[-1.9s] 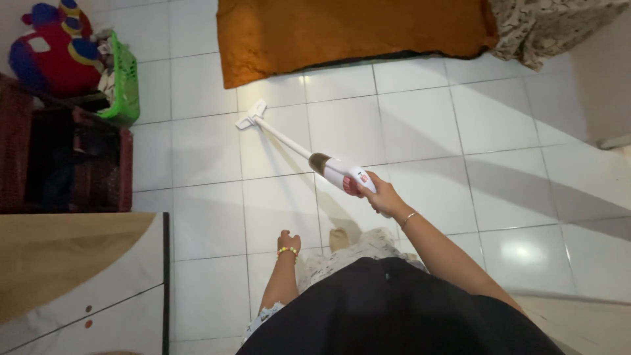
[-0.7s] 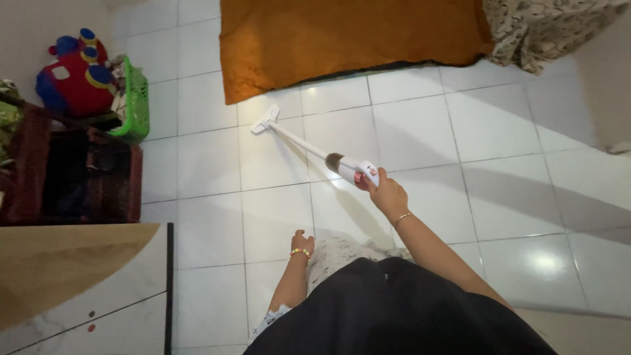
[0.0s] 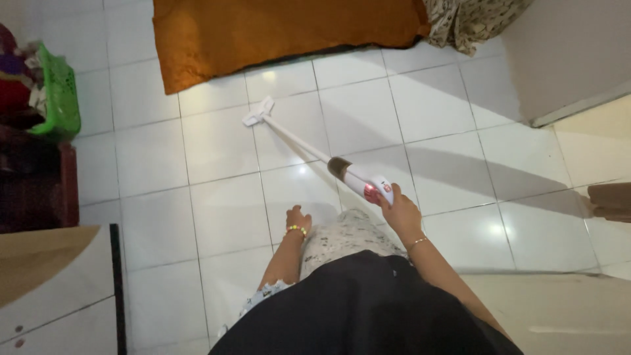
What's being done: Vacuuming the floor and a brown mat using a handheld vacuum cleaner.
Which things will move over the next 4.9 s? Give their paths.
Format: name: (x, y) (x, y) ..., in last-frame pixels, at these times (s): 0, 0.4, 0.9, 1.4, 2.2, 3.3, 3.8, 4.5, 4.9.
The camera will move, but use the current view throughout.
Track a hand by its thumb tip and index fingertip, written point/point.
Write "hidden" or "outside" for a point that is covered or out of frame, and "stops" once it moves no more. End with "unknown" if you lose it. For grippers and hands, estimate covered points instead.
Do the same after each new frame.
white handheld stick vacuum cleaner: (339, 168) (325, 158) (289, 140) (302, 156) (339, 201) (269, 178) (290, 218) (294, 234) (260, 195)
left hand: (309, 212)/(298, 202) (289, 209)/(277, 200) (252, 215)/(238, 211) (262, 212)/(252, 205) (287, 244)/(278, 235) (215, 235)/(205, 223) (245, 249)/(237, 234) (241, 258)/(239, 230) (196, 248)/(189, 222)
right hand: (377, 196)/(392, 184) (359, 188)/(373, 177) (319, 163)/(332, 157) (332, 182)/(346, 176) (366, 235)/(382, 230) (281, 215)/(301, 215) (308, 261)/(325, 257) (312, 274)/(328, 272) (272, 237)/(289, 233)

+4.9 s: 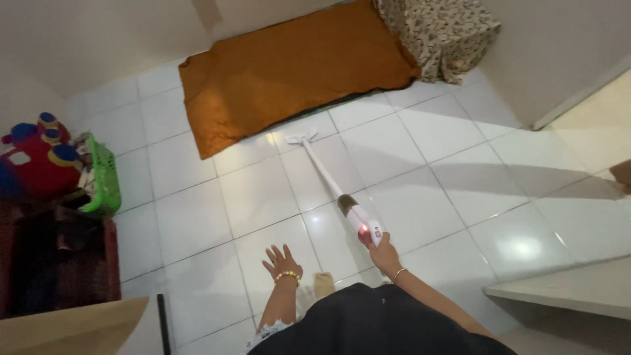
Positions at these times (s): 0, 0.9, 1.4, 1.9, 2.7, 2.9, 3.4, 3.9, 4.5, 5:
white handheld stick vacuum cleaner: (347, 204) (342, 225) (374, 272) (354, 260) (297, 231) (306, 245) (337, 292) (351, 315) (297, 273) (262, 244)
left hand: (296, 267)/(283, 243) (295, 292)/(283, 272) (315, 312)/(305, 290) (293, 306)/(283, 285) (246, 294)/(235, 277) (255, 298)/(244, 282) (286, 317)/(274, 297) (278, 335)/(265, 318) (239, 305)/(230, 285) (204, 315)/(195, 303)
right hand: (369, 241)/(382, 236) (360, 269)/(368, 264) (401, 327)/(405, 323) (379, 312)/(382, 311) (313, 274)/(319, 276) (324, 288)/(331, 288) (359, 341)/(367, 340) outside (323, 325)/(329, 324) (282, 287)/(289, 289)

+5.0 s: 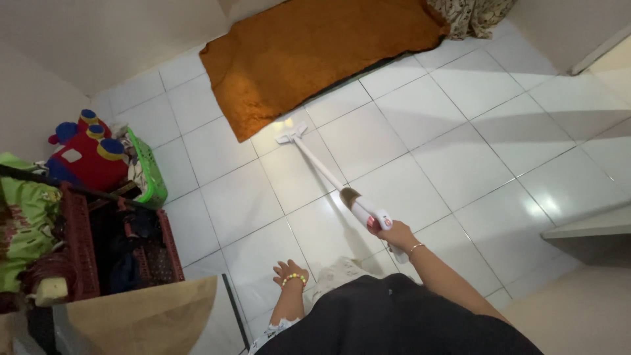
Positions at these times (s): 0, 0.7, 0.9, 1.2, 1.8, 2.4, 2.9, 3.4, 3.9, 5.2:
white handheld stick vacuum cleaner: (350, 197) (400, 232) (414, 243) (429, 256) (386, 227) (332, 187) (341, 194) (384, 232) (413, 265) (336, 197)
left hand: (303, 271)/(289, 262) (353, 272)/(336, 258) (371, 273)/(352, 259) (380, 278)/(368, 267) (336, 282)/(319, 268) (306, 270)/(288, 260) (310, 269)/(292, 260) (348, 284)/(329, 267) (374, 296)/(360, 278) (310, 283)/(291, 276)
right hand: (378, 235)/(384, 236) (439, 273)/(442, 271) (458, 285)/(461, 283) (477, 301)/(480, 299) (425, 268)/(431, 268) (361, 221)/(368, 221) (372, 226)/(380, 229) (424, 270)/(431, 270) (464, 312)/(471, 308) (368, 228)/(378, 230)

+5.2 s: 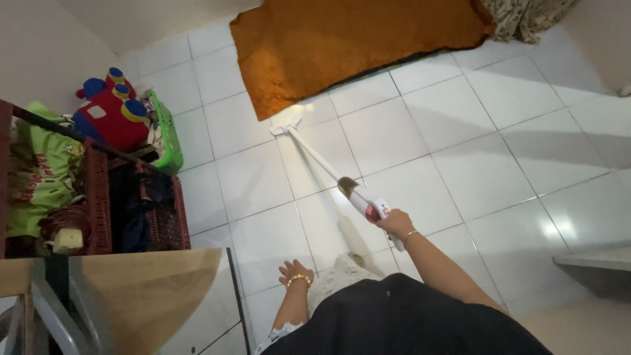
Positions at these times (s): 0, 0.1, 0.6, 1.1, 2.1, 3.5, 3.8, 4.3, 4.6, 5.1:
white handheld stick vacuum cleaner: (348, 187) (351, 189) (370, 202) (339, 169) (405, 219) (452, 179) (478, 174) (536, 159) (534, 142) (507, 124)
left hand: (310, 268)/(293, 259) (316, 267)/(298, 257) (351, 269)/(330, 254) (319, 269)/(301, 263) (371, 280)/(351, 264) (433, 213)/(413, 202) (463, 216)/(435, 207) (503, 207)/(476, 201) (499, 200)/(474, 199) (489, 155)/(464, 152)
right hand: (376, 223)/(385, 226) (380, 227)/(389, 229) (405, 235)/(405, 228) (373, 190)/(382, 184) (446, 247)/(456, 238) (510, 200)/(512, 193) (542, 194)/(543, 185) (601, 159)/(583, 167) (597, 139)/(582, 147) (573, 114)/(563, 124)

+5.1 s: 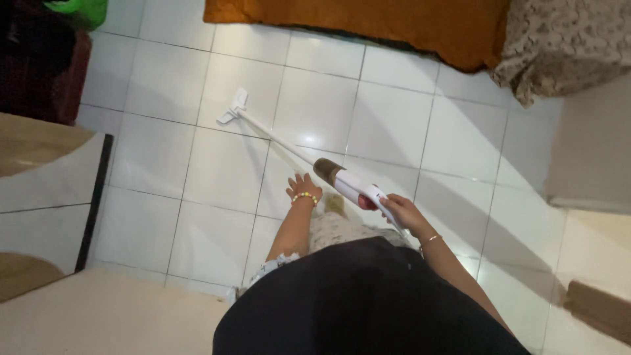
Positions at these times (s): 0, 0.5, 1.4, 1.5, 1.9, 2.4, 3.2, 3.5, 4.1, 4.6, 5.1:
white handheld stick vacuum cleaner: (328, 172) (322, 120) (306, 47) (313, 50) (315, 49) (343, 68) (356, 85) (381, 116) (400, 157) (383, 158) (444, 200)
left hand: (318, 189)/(304, 172) (308, 201)/(286, 200) (327, 202)/(304, 210) (327, 196)/(304, 201) (334, 181)/(310, 181) (340, 207)/(320, 214) (327, 216)/(308, 220) (322, 215)/(301, 211) (324, 235)/(306, 230) (341, 250)/(327, 248) (408, 238)/(388, 230)
right hand: (381, 198)/(377, 202) (363, 142)/(365, 140) (340, 57)/(347, 55) (348, 61)/(354, 61) (345, 63)/(353, 59) (378, 84)/(382, 82) (395, 100)/(399, 100) (426, 139)/(429, 140) (439, 193)/(441, 194) (410, 188)/(409, 192) (490, 229)/(488, 232)

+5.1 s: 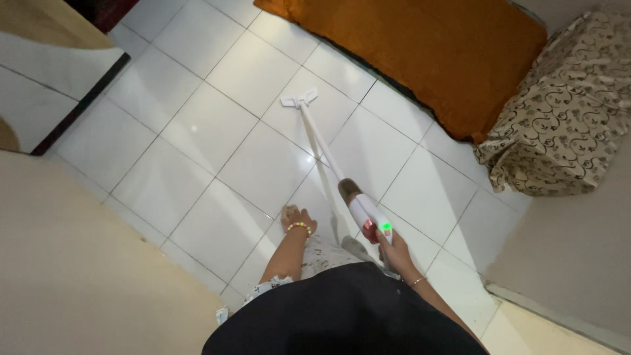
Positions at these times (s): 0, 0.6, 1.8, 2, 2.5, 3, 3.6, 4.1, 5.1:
white handheld stick vacuum cleaner: (350, 191) (302, 153) (351, 207) (349, 206) (319, 193) (270, 164) (342, 193) (397, 228) (312, 167)
left hand: (313, 222)/(301, 210) (261, 218)/(251, 214) (317, 250)/(304, 245) (316, 255)/(303, 252) (285, 266)/(276, 264) (281, 255)/(270, 254) (313, 262)/(301, 260) (347, 274)/(334, 269) (301, 270)/(284, 262)
right hand: (376, 230)/(377, 236) (324, 185)/(326, 191) (394, 234)/(394, 232) (391, 233)/(392, 233) (361, 213)/(364, 222) (301, 181)/(308, 187) (382, 212)/(390, 208) (441, 255)/(449, 251) (338, 195)/(341, 187)

